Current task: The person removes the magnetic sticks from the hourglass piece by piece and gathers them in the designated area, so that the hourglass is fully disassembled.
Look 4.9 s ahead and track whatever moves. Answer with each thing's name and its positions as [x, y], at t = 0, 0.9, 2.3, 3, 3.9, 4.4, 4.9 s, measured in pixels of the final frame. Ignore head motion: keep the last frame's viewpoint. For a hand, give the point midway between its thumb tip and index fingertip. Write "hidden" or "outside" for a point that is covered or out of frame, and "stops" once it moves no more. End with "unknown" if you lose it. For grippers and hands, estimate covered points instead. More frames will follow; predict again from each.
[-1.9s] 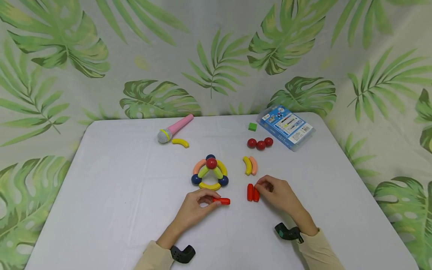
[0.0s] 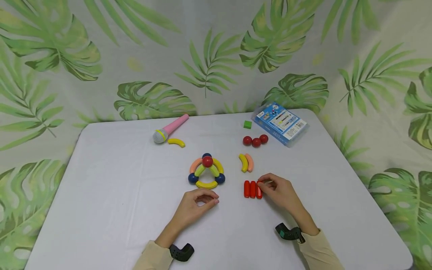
red magnetic ball: [207, 161] [207, 161] [206, 172] [212, 163] [224, 142] [236, 135] [237, 136]
lime green curved magnetic stick: [215, 171] [215, 171] hidden [214, 177] [210, 181] stops
lime green curved magnetic stick: [200, 170] [200, 170] [198, 181] stops
dark blue magnetic ball: [207, 155] [207, 155] [203, 165] stops
dark blue magnetic ball: [220, 178] [220, 178] [217, 190] stops
dark blue magnetic ball: [193, 178] [193, 178] [189, 189] stops
yellow curved magnetic stick: [219, 165] [219, 165] hidden hidden [216, 175] stops
yellow curved magnetic stick: [207, 185] [207, 185] [206, 197] stops
left hand: [221, 199] [198, 176] [205, 181] stops
right hand: [261, 183] [255, 172] [208, 174] [213, 165] [226, 144] [239, 135] [239, 135]

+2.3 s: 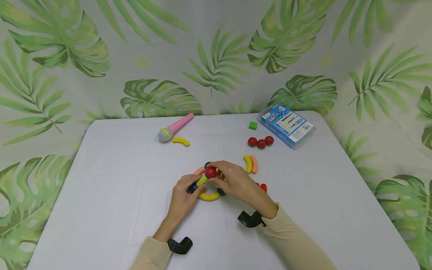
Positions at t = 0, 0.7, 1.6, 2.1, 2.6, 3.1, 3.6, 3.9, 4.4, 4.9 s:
red magnetic ball: [211, 173] [217, 164] [230, 143] [241, 136] stops
lime green curved magnetic stick: hidden [218, 177] [214, 181] [214, 181] [213, 181] [213, 181] [212, 182] [212, 183] [221, 177] [268, 184]
right hand: [212, 174] [218, 166] [231, 144] [244, 136] [244, 136] [232, 146] [216, 177] [216, 186] [225, 180] [267, 185]

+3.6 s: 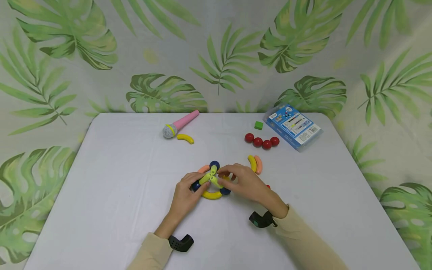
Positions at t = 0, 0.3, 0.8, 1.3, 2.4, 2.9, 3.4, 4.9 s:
lime green curved magnetic stick: [217, 182] [218, 183] [227, 178] [274, 187] hidden [275, 198] stops
lime green curved magnetic stick: [213, 170] [213, 170] [215, 170] [214, 171] [216, 170] [218, 178] [221, 174] [278, 182]
dark blue magnetic ball: [215, 165] [215, 165] [215, 166] [216, 166] [217, 166] [223, 176] stops
dark blue magnetic ball: [225, 191] [225, 191] [225, 192] [225, 192] [225, 193] [219, 202] stops
yellow curved magnetic stick: [225, 177] [222, 171] [224, 174] [226, 177] [227, 178] [227, 194] stops
yellow curved magnetic stick: [211, 196] [211, 195] [211, 197] [211, 197] [211, 197] [205, 201] stops
left hand: [212, 179] [212, 179] [212, 179] [212, 179] [210, 180] [209, 181] [209, 182] [203, 181]
right hand: [221, 177] [220, 186] [229, 180] [272, 186] [251, 178] [221, 179] [223, 176] [278, 182]

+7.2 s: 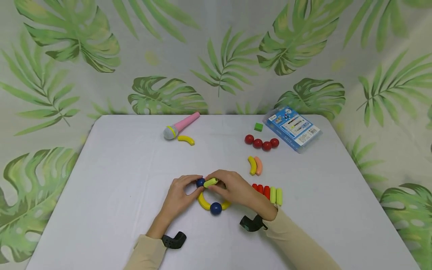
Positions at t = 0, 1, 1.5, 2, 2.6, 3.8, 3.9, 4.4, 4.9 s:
lime green curved magnetic stick: [211, 182] [253, 187] [272, 190] [284, 194] [282, 196] [277, 192] stops
right hand: [211, 185] [254, 185] [275, 185] [286, 188] [283, 190] [243, 181] [235, 182] [228, 185] [231, 184]

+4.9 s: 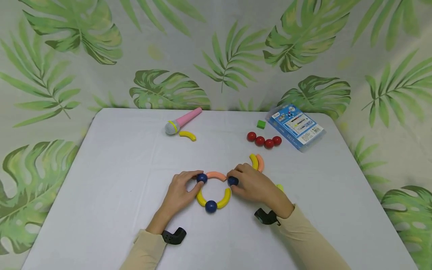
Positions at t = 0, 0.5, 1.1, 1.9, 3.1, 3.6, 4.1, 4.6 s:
dark blue magnetic ball: [233, 181] [246, 145] [266, 131] stops
peach curved magnetic stick: [216, 175] [216, 175] [216, 175] [216, 175] [215, 175] [215, 176] [233, 164] [264, 156]
right hand: [233, 182] [248, 147] [267, 130] [268, 130] [217, 175] [217, 176] [233, 163] [264, 155]

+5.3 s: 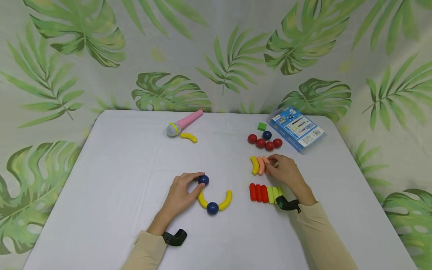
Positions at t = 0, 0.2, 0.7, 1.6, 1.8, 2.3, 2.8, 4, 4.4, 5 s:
yellow curved magnetic stick: [227, 200] [227, 200] [227, 200] [225, 203] [225, 204] [228, 197] [232, 182] [249, 165] [250, 162] [250, 162]
right hand: [269, 162] [270, 162] [266, 158] [224, 205] [222, 208] [225, 207] [230, 183] [247, 167] [237, 161] [205, 145]

